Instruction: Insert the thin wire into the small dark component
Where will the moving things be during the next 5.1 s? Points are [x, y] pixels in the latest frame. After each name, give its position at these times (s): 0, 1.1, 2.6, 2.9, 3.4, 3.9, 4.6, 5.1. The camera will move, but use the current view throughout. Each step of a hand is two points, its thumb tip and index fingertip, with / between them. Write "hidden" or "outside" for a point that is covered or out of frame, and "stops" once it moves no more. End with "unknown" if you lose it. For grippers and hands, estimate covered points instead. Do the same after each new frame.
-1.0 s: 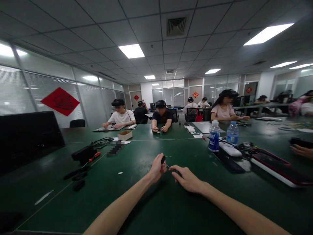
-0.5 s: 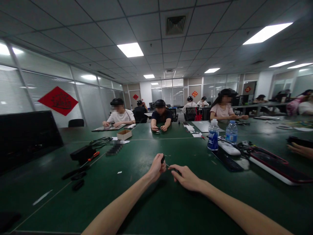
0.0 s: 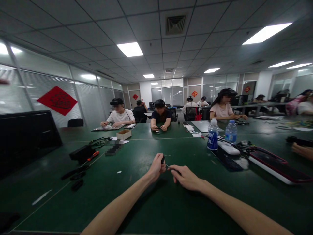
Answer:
thin metal tool with black handle: [174, 170] [174, 169] [187, 153] [175, 164] [174, 167] [174, 169] [183, 152] [176, 163]
left hand: [163, 154]/[163, 159] [163, 155]/[164, 159] [172, 160]/[173, 163] [162, 153]/[163, 157] [164, 154]/[165, 158] [163, 155]/[164, 158] [175, 163]/[174, 164] [161, 152]/[161, 156]
right hand: [173, 171]/[168, 168] [174, 171]/[171, 168] [186, 155]/[183, 152] [176, 166]/[173, 167] [175, 171]/[173, 170] [175, 172]/[172, 171] [183, 154]/[180, 156] [178, 166]/[174, 162]

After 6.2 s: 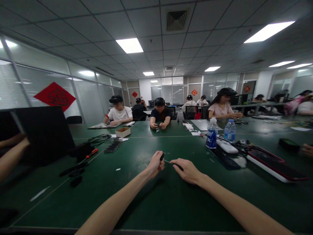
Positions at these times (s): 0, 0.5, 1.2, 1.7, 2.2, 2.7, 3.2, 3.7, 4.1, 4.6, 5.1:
thin metal tool with black handle: [174, 164] [174, 165] [174, 166] [174, 166] [174, 166] [173, 166] [172, 165] [179, 158] [174, 165] stops
right hand: [176, 167]/[171, 163] [175, 169]/[171, 163] [176, 168]/[172, 165] [175, 169]/[172, 165] [175, 170]/[172, 166] [174, 169]/[171, 165] [173, 166]/[171, 164] [180, 159]/[178, 158] [176, 168]/[173, 163] stops

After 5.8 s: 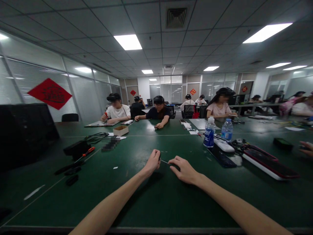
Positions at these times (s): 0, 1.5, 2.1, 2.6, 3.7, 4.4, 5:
thin metal tool with black handle: [171, 164] [170, 164] [171, 163] [171, 164] [174, 170] [169, 171] [173, 161]
right hand: [173, 167]/[169, 164] [172, 165]/[170, 164] [172, 164]/[171, 165] [171, 166]/[170, 167] [172, 165]/[169, 170] [167, 168]/[165, 172] [173, 159]/[171, 163]

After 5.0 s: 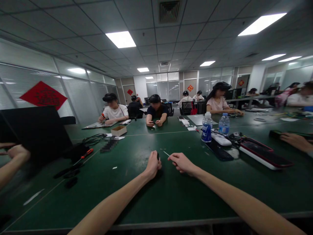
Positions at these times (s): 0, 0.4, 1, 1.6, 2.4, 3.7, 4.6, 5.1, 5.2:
thin metal tool with black handle: [171, 157] [168, 163] [168, 164] [164, 167] [169, 164] [169, 164] [168, 165] [181, 149] [179, 148]
right hand: [171, 156]/[169, 159] [168, 162]/[167, 167] [168, 166]/[166, 168] [162, 165]/[161, 169] [169, 163]/[167, 169] [168, 164]/[167, 169] [167, 164]/[166, 169] [180, 148]/[178, 150] [179, 149]/[178, 151]

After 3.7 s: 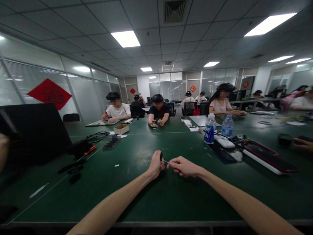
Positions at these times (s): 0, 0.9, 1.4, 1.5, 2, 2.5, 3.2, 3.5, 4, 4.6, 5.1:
small black plastic component: [161, 157] [160, 156] [164, 158] [164, 158] [167, 162] stops
thin metal tool with black handle: [171, 164] [170, 165] [184, 149] [182, 149] [174, 155] [175, 153] [172, 156] stops
left hand: [161, 152]/[162, 155] [160, 151]/[161, 155] [164, 153]/[165, 156] [164, 152]/[165, 156] [167, 155]/[168, 156] [168, 155]/[170, 157] [168, 154]/[171, 159] stops
right hand: [171, 164]/[169, 169] [169, 164]/[168, 169] [182, 148]/[181, 151] [182, 149]/[180, 152] [171, 160]/[172, 158] [171, 161]/[173, 157] [174, 163]/[172, 159] [173, 163]/[172, 159] [169, 166]/[172, 160] stops

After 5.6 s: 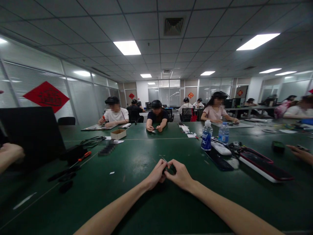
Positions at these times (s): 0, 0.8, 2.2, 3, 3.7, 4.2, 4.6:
small black plastic component: [164, 170] [158, 162] [155, 162] [156, 163] stops
thin metal tool with black handle: [168, 166] [167, 166] [165, 172] [168, 167] [168, 172] [177, 159] [204, 142]
left hand: [167, 163]/[167, 167] [158, 156]/[159, 161] [155, 155]/[155, 161] unknown
right hand: [168, 172]/[169, 169] [168, 170]/[167, 169] [163, 174]/[162, 179] [169, 167]/[167, 169] [167, 173]/[166, 178] [176, 155]/[174, 158] [203, 141]/[202, 142]

